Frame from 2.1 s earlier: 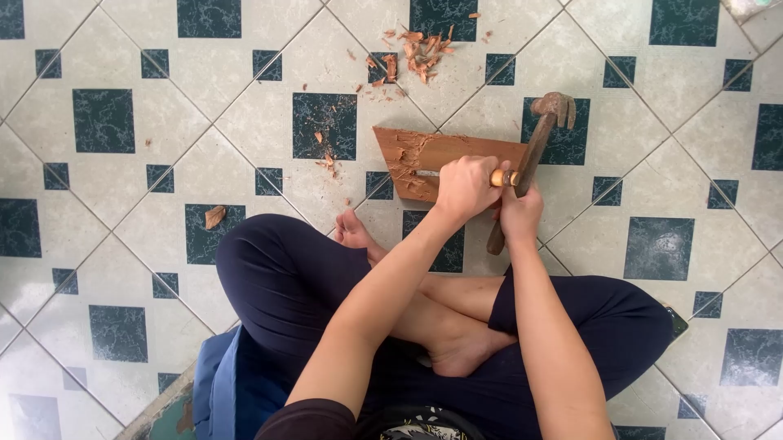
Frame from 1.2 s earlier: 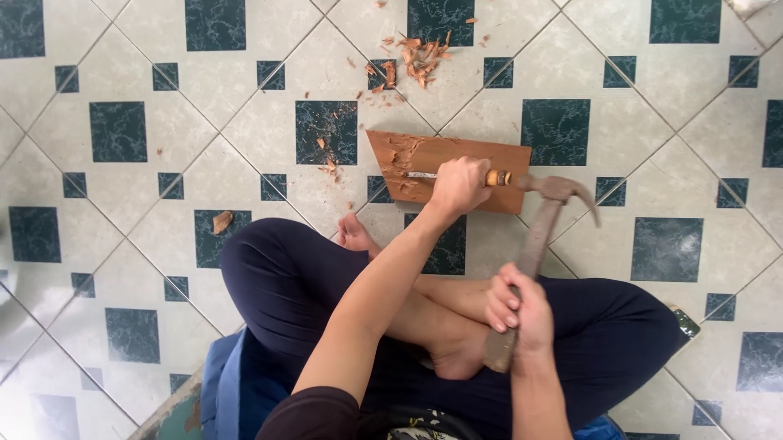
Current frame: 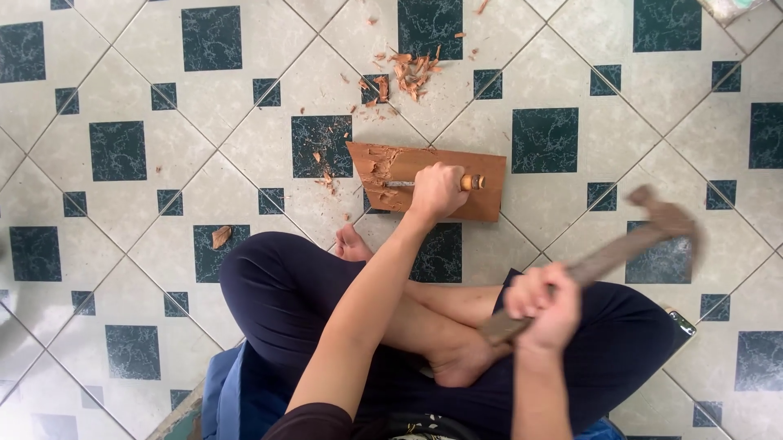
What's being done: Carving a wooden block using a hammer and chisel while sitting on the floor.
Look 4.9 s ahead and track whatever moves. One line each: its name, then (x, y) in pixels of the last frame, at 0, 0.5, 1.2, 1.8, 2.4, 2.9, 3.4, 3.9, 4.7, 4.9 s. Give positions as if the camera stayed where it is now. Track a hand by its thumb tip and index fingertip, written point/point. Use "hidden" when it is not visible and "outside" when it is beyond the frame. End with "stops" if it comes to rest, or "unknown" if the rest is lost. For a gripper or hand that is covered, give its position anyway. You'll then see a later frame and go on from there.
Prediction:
claw hammer with wooden handle: (608, 258) (527, 246) (522, 246) (509, 240) (506, 244) (589, 240) (535, 215) (510, 162) (519, 162) (521, 160)
left hand: (461, 191)/(455, 185) (458, 188)/(453, 183) (461, 190)/(456, 189) (455, 191)/(452, 187) (452, 191)/(448, 186) (452, 189)/(448, 185) (453, 188)/(449, 185) (453, 202)/(446, 199) (446, 196)/(440, 197) (455, 202)/(446, 200)
right hand: (553, 266)/(555, 288) (509, 260)/(521, 292) (503, 267)/(498, 267) (483, 256)/(490, 278) (491, 257)/(498, 278) (559, 252)/(563, 278) (510, 226)/(510, 245) (486, 175)/(474, 203) stops

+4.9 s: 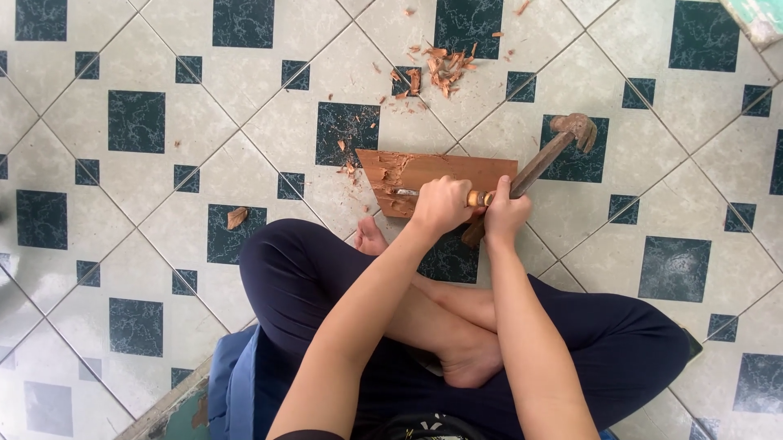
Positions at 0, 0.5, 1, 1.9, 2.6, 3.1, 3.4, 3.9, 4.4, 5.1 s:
claw hammer with wooden handle: (538, 166) (516, 262) (501, 254) (502, 256) (549, 198) (577, 169) stops
chisel with orange wooden handle: (447, 196) (445, 186) (432, 188) (425, 188) (430, 187) (475, 188) (459, 190) (402, 161) (380, 185) (382, 186)
reddish-brown wooden block: (440, 187) (429, 187) (429, 187) (429, 187) (429, 187) (471, 181) stops
left hand: (469, 205)/(459, 202) (461, 194)/(458, 192) (450, 197)/(448, 193) (445, 196)/(442, 193) (445, 194)/(445, 195) (495, 197)/(490, 194) (477, 202)/(471, 201) (437, 152)/(418, 172) (423, 180)/(396, 179) (418, 175)/(398, 176)
right hand: (506, 176)/(488, 201) (502, 275)/(498, 285) (494, 267)/(492, 280) (486, 270)/(493, 285) (524, 206)/(522, 234) (541, 178)/(525, 206) (543, 175)/(525, 203) (540, 173)/(521, 200) (542, 170)/(522, 197) (546, 170)/(526, 198)

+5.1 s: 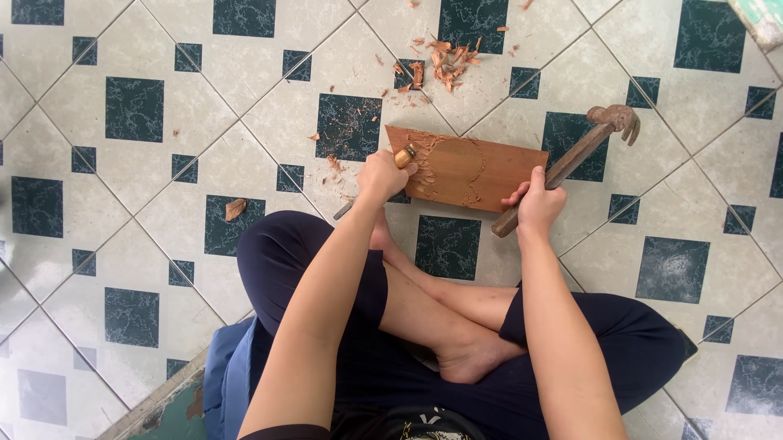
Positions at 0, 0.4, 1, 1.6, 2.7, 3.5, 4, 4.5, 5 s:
chisel with orange wooden handle: (379, 178) (383, 179) (381, 161) (404, 154) (390, 164) (389, 167) (393, 162) (392, 165) (382, 118)
left hand: (415, 169)/(395, 169) (412, 171)/(402, 171) (400, 176)/(409, 157) (416, 164)/(420, 168) (402, 166)/(409, 158) (405, 167)/(410, 159) (414, 167)/(413, 165) (407, 185)/(418, 176) (410, 117)/(419, 85)

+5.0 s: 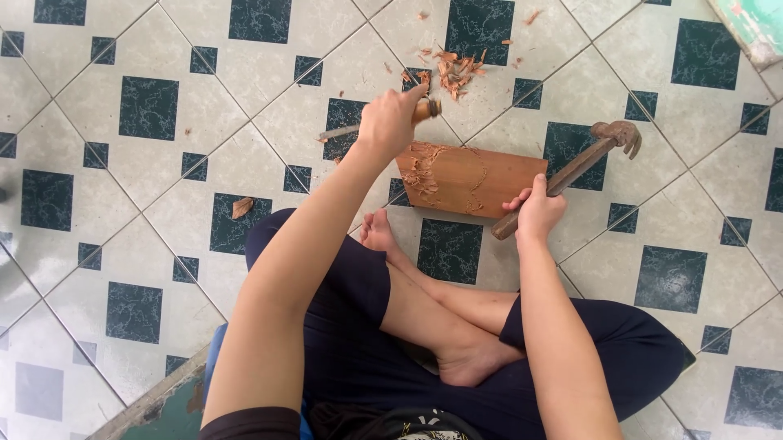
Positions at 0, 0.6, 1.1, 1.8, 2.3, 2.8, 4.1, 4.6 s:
chisel with orange wooden handle: (387, 121) (395, 166) (396, 163) (436, 162) (398, 154) (394, 163) (399, 144) (389, 130)
left hand: (414, 121)/(425, 90) (408, 175)/(416, 178) (403, 178)/(411, 181) (450, 176)/(457, 173) (415, 176)/(421, 166) (407, 171)/(413, 174) (421, 134)/(424, 126) (409, 134)/(421, 112)

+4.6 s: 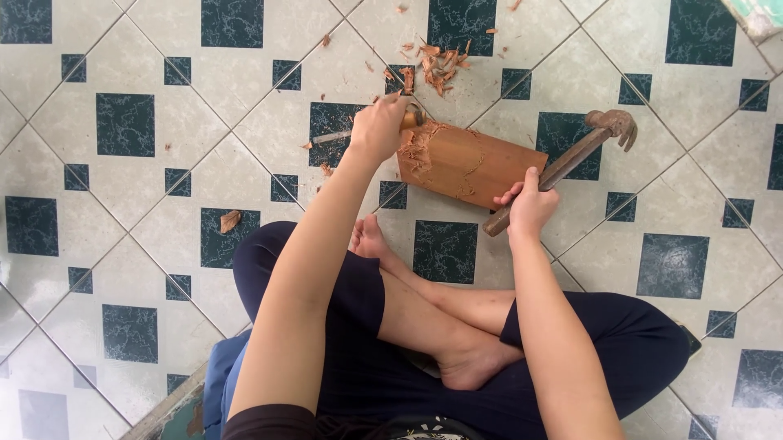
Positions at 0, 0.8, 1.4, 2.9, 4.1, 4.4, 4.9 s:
chisel with orange wooden handle: (373, 127) (384, 152) (430, 319) (418, 154) (430, 224) (430, 234) (411, 219)
left hand: (394, 131)/(405, 107) (410, 131)/(422, 126) (454, 372)/(433, 391) (454, 134)/(439, 162) (421, 188)/(465, 158) (400, 184)/(459, 118) (368, 170)/(415, 100)
right hand: (537, 167)/(515, 192) (537, 162)/(517, 189) (543, 171)/(533, 183) (543, 168)/(530, 185) (541, 170)/(533, 180) stops

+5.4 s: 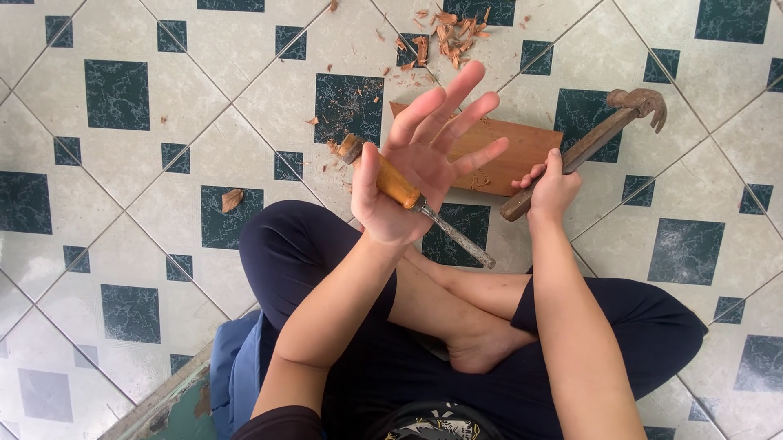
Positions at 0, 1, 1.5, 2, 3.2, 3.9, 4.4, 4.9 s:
claw hammer with wooden handle: (590, 143) (589, 143) (544, 159) (568, 142) (526, 203) (613, 220) (548, 241) (580, 244)
chisel with orange wooden handle: (411, 199) (378, 159) (413, 132) (402, 133) (422, 122) (483, 151) (484, 156) (473, 162)
reddish-brown wooden block: (477, 152) (478, 151) (475, 143) (490, 129) stops
left hand: (371, 145)/(439, 98) (412, 119)/(413, 151) (458, 117)/(429, 124) (399, 96)/(416, 125) (452, 94)/(436, 128) (521, 136)/(500, 156) (519, 145)/(507, 158) (497, 162)/(497, 161)
right hand: (557, 151)/(547, 161) (560, 150)/(551, 162) (514, 179)/(499, 197) (539, 157)/(527, 171) (503, 221)/(501, 234) (564, 259)/(559, 250) (516, 271)/(510, 265) (542, 273)/(535, 275)

